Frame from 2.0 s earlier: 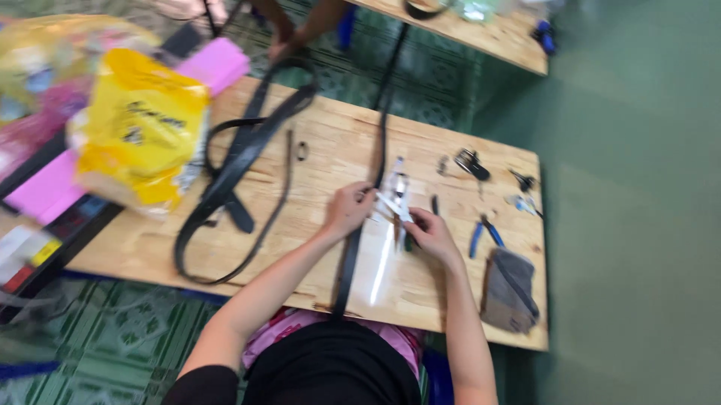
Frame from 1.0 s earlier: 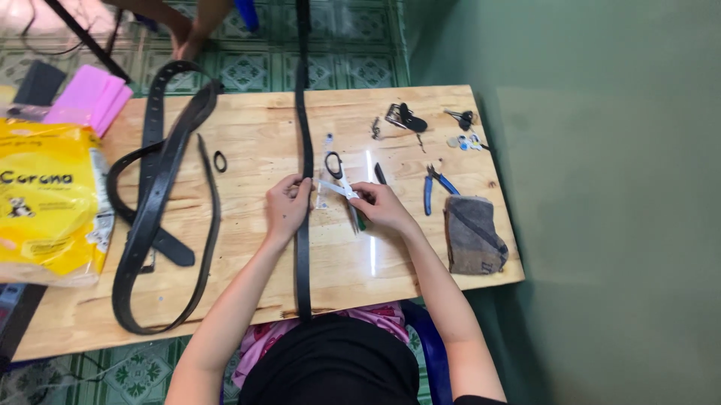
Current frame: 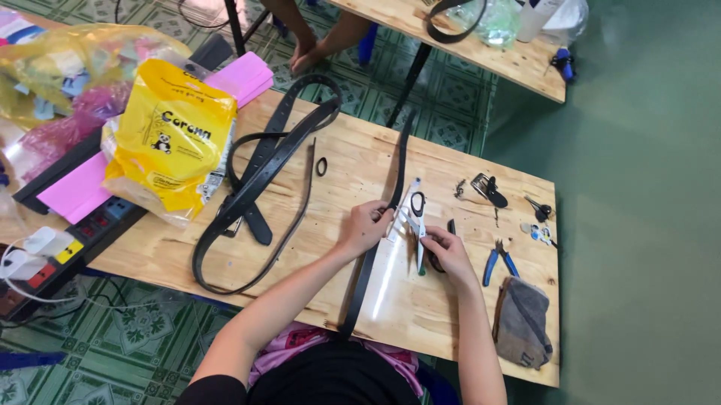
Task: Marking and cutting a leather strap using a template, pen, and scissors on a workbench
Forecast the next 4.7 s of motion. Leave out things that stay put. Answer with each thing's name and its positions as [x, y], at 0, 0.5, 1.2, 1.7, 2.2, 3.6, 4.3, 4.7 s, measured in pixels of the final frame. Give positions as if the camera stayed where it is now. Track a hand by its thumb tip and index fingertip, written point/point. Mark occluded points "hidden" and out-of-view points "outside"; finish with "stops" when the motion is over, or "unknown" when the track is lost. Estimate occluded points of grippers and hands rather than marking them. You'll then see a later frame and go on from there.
black-handled scissors: [419, 228] [420, 227] [443, 223] [439, 221] [431, 227] [431, 224] [431, 224] [437, 224]
left hand: [392, 209]/[393, 207] [388, 211]/[391, 209] [395, 215]/[396, 197] [393, 208]/[392, 192] [393, 208]/[393, 193] stops
right hand: [421, 238]/[418, 228] [424, 240]/[421, 230] [439, 237]/[440, 218] [439, 237]/[437, 217] [426, 245]/[429, 222] [435, 246]/[429, 221] stops

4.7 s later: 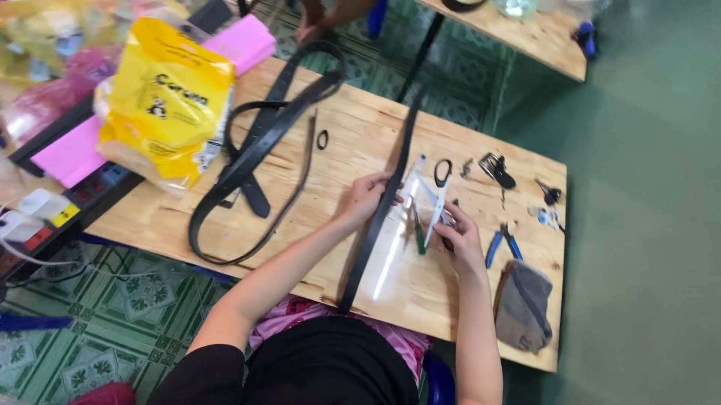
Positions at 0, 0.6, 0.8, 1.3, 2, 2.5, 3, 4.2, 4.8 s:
left hand: [388, 186]/[398, 175] [398, 182]/[403, 179] [397, 182]/[401, 181] [399, 181]/[405, 178] [402, 183]/[404, 177] stops

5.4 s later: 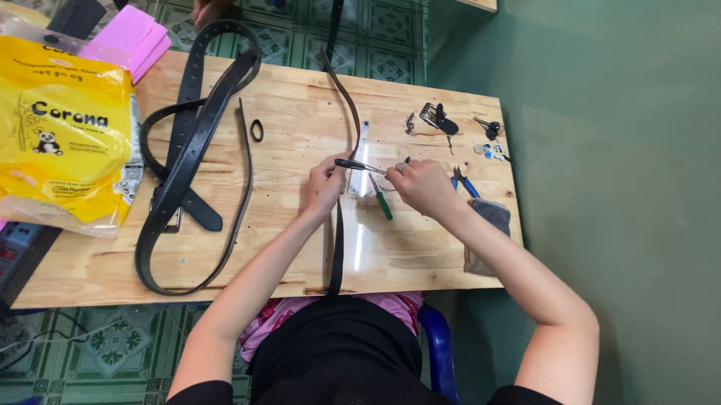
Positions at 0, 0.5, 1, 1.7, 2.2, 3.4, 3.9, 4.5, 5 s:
black-handled scissors: [374, 170] [372, 170] [376, 168] [375, 171] [375, 172] [380, 175] [380, 183] [381, 178] [380, 174]
right hand: [399, 175]/[397, 174] [389, 181]/[389, 178] [380, 179]/[380, 183] [398, 178]/[391, 177] [392, 179]/[392, 181] [384, 183]/[381, 192] [378, 192]/[377, 203] [379, 184]/[379, 191] [398, 197]/[383, 170]

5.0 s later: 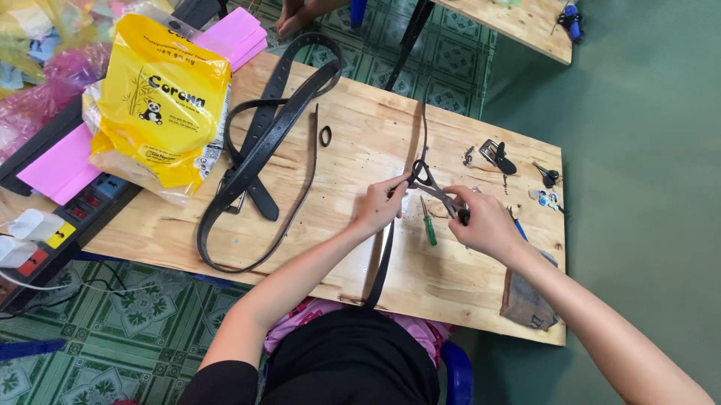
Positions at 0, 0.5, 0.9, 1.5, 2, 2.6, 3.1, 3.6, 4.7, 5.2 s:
black leather strap: [402, 197] [401, 195] [407, 190] [407, 185] [406, 185] [401, 182] [400, 183] [405, 183] stops
black-handled scissors: [440, 196] [447, 207] [489, 184] [453, 171] [464, 176] [457, 176] [452, 180] [452, 179] [457, 177] [446, 181]
left hand: [406, 185]/[414, 172] [404, 184]/[408, 176] [403, 181]/[412, 166] [404, 176]/[414, 162] [403, 174]/[415, 163] [406, 176]/[398, 151] stops
right hand: [454, 221]/[444, 193] [477, 221]/[456, 206] [500, 222]/[497, 190] [454, 199]/[459, 177] [467, 202]/[472, 183] [448, 202]/[462, 181] [442, 205]/[465, 180] [440, 202]/[463, 178] [446, 202]/[471, 177] [434, 206]/[454, 179]

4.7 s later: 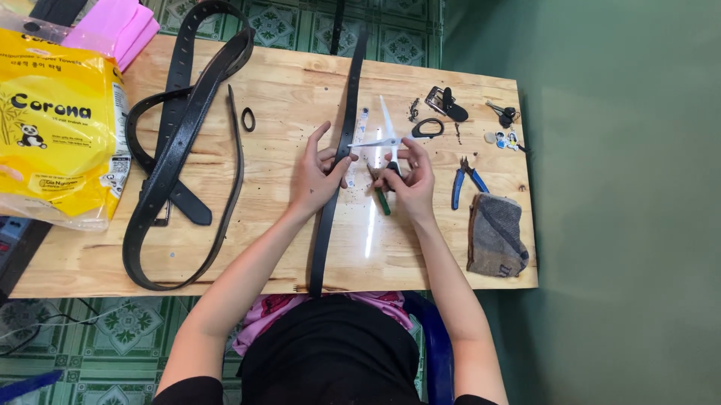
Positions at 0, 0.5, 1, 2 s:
right hand: [386, 171]/[407, 138] [375, 177]/[389, 144] [378, 174]/[395, 141] [389, 175]/[390, 151]

